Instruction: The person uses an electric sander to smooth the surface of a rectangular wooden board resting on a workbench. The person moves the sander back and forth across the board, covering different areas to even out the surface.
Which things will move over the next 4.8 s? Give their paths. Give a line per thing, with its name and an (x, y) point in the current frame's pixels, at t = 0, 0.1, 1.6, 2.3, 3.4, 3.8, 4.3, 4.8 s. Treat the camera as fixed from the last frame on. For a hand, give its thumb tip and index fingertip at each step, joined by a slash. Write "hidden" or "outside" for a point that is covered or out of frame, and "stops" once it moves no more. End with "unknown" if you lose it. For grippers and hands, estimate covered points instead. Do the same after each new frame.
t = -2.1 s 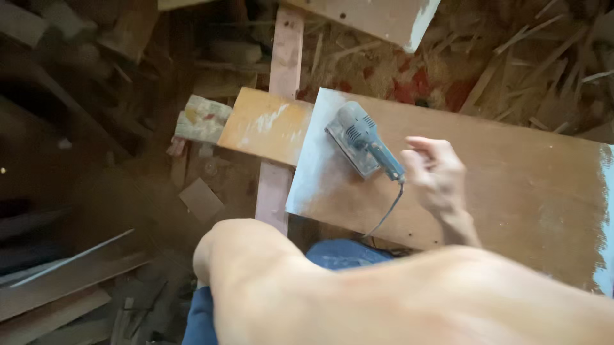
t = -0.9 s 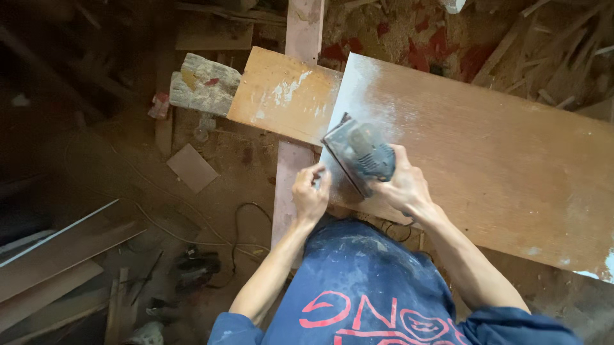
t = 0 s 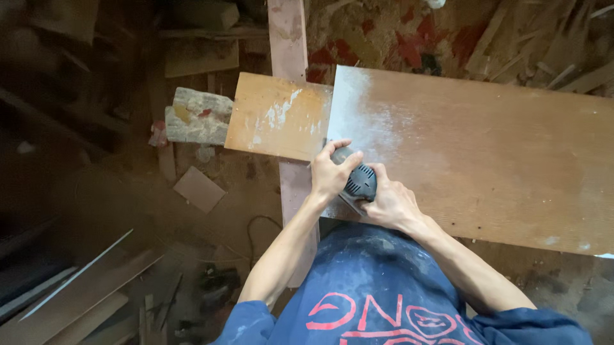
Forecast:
gray-blue electric sander: (356, 179) (356, 173) (330, 161) (344, 86) (310, 162) (298, 159) (302, 170) (312, 159)
left hand: (360, 156)/(347, 143) (361, 148)/(349, 136) (340, 129)/(330, 117) (349, 203)/(343, 189) (270, 186)/(268, 180) (262, 180)/(259, 173) stops
right hand: (358, 203)/(369, 166) (360, 193)/(372, 158) (323, 173)/(351, 134) (340, 91)/(371, 58) (301, 168)/(335, 138) (291, 164)/(321, 118) (299, 182)/(319, 130) (314, 168)/(329, 117)

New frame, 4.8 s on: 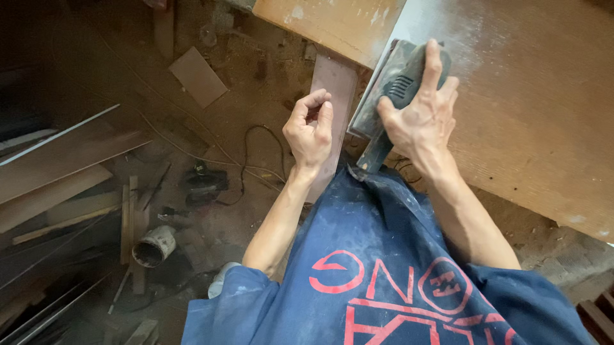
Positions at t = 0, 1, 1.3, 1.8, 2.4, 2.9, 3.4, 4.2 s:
gray-blue electric sander: (400, 93) (410, 55) (415, 21) (437, 8) (504, 56) (559, 114) (498, 134) (535, 205)
left hand: (328, 103)/(323, 92) (359, 133)/(355, 119) (368, 139)/(368, 122) (365, 144)/(363, 125) (373, 160)/(369, 130) (376, 164)/(374, 130) (383, 159)/(382, 132) (394, 165)/(395, 135)
right hand: (390, 105)/(438, 40) (408, 58)/outside (416, 25)/outside outside (500, 53)/outside (568, 104)/outside (478, 140)/(529, 101) (537, 202)/(580, 198)

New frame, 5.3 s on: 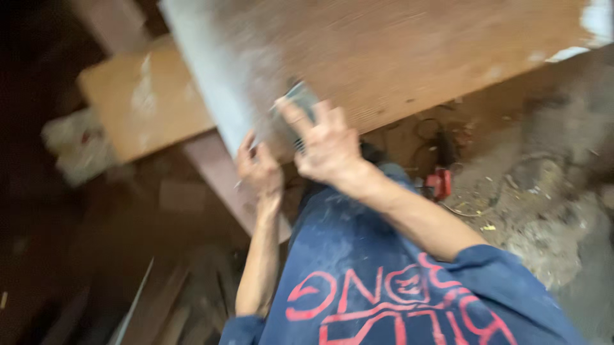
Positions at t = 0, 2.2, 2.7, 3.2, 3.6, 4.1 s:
gray-blue electric sander: (301, 115) hidden (437, 29) (458, 59) (426, 3) outside
left hand: (260, 144)/(250, 132) (343, 73)/(314, 55) (343, 80)/(314, 59) (346, 74)/(318, 50) (346, 69)/(318, 44) (348, 66)/(320, 42)

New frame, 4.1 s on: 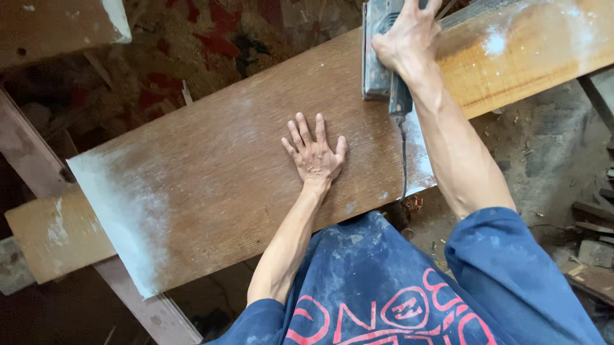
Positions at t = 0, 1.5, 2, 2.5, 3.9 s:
gray-blue electric sander: (386, 50) hidden hidden (442, 152) hidden

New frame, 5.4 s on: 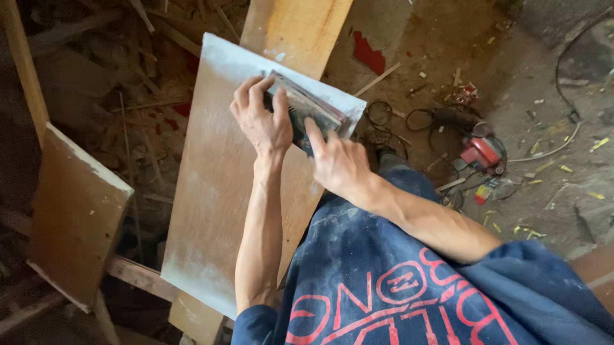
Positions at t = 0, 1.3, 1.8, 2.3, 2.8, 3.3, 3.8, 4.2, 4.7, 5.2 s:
gray-blue electric sander: (303, 113) (332, 134) (265, 108) (287, 134) (310, 150) (272, 95) (304, 99) (324, 99) (338, 120) (330, 124)
left hand: (281, 90)/(269, 78) (315, 110)/(303, 107) (237, 80)/(227, 80) (257, 109)/(246, 110) (297, 139)/(277, 141) (278, 89)/(244, 85) (312, 95)/(275, 89) (336, 97)/(299, 87) (338, 95)/(322, 90) (322, 100)/(315, 99)
right hand: (316, 153)/(311, 114) (340, 178)/(337, 136) (283, 145)/(266, 110) (303, 174)/(289, 137) (337, 177)/(316, 148) (308, 76)/(291, 70) (345, 83)/(326, 77) (369, 93)/(352, 82) (346, 143)/(346, 99) (340, 164)/(345, 119)

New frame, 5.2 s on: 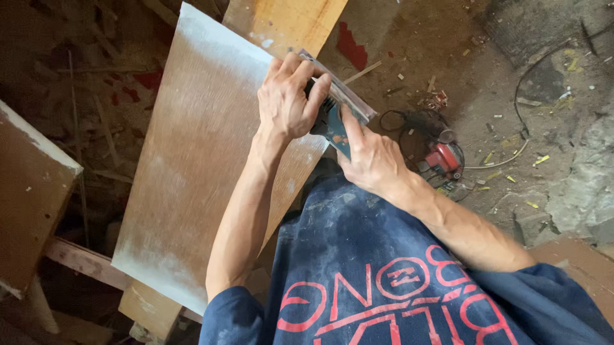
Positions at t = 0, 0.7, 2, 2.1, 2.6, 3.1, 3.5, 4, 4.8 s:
gray-blue electric sander: (332, 107) (316, 99) (319, 112) (330, 127) (314, 100) (300, 72) (330, 81) (325, 98) (236, 19)
left hand: (326, 79)/(318, 77) (304, 65)/(297, 67) (295, 79)/(288, 82) (306, 97)/(298, 101) (323, 108)/(292, 84) (313, 74)/(272, 61) (346, 89)/(302, 71) (330, 84)/(310, 68) (260, 109)/(234, 105)
right hand: (338, 151)/(348, 103) (322, 153)/(333, 99) (342, 159)/(331, 106) (352, 170)/(339, 118) (349, 97)/(312, 79) (345, 56)/(310, 50) (366, 75)/(345, 62) (333, 127)/(321, 54) (223, 14)/outside

